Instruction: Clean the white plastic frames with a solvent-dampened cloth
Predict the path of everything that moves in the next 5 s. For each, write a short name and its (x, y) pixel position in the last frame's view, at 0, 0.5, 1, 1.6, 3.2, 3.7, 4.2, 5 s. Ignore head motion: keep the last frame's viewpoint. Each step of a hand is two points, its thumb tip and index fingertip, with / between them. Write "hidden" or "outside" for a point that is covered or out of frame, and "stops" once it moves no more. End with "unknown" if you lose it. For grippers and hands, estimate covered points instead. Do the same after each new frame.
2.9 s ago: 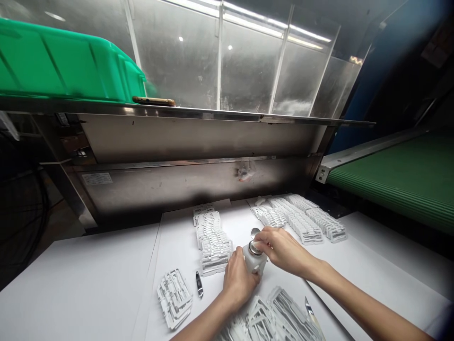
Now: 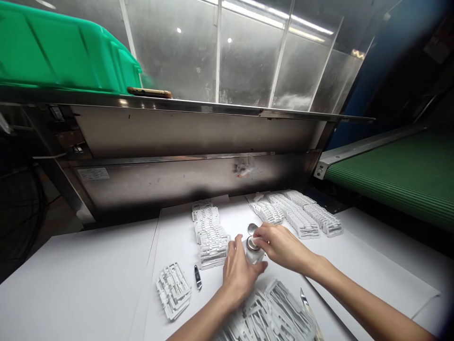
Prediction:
small white cloth: (254, 241) (251, 239) (251, 236) hidden outside hidden hidden hidden
solvent bottle with metal flip lid: (253, 251) (251, 250) (250, 249) (250, 248) (251, 268) stops
left hand: (261, 260)/(247, 240) (256, 247)/(251, 240) stops
right hand: (258, 238)/(256, 244) (257, 237)/(255, 244) (256, 233)/(258, 243) (254, 235)/(259, 243) outside unknown

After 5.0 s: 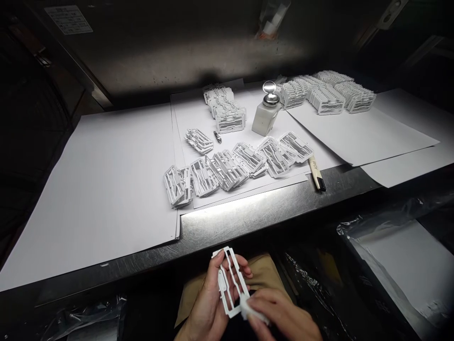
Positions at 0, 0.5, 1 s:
white slotted plastic frame: (231, 280) (232, 282) (239, 291)
left hand: (224, 250)/(246, 263) (232, 253)/(240, 248) (238, 255)/(260, 255)

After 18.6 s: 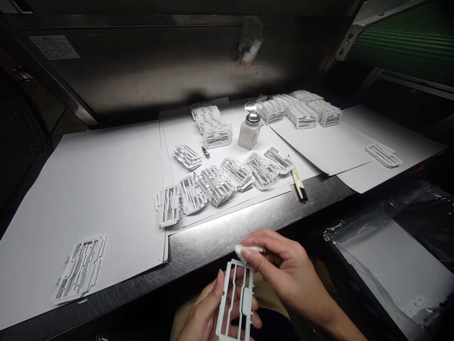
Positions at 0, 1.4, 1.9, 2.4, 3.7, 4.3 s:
small white cloth: (246, 251) (263, 262) (263, 272) (270, 265) (266, 319) (269, 278)
left hand: (225, 270)/(245, 272) (223, 270)/(241, 273) (226, 269)/(242, 271) (230, 270)/(241, 273) (233, 269)/(238, 264) (238, 273)/(243, 265)
right hand: (246, 251)/(240, 251) (259, 258)/(256, 269) (260, 273)/(255, 285) (268, 261)/(263, 272) (270, 313)/(262, 322) (264, 266)/(261, 274)

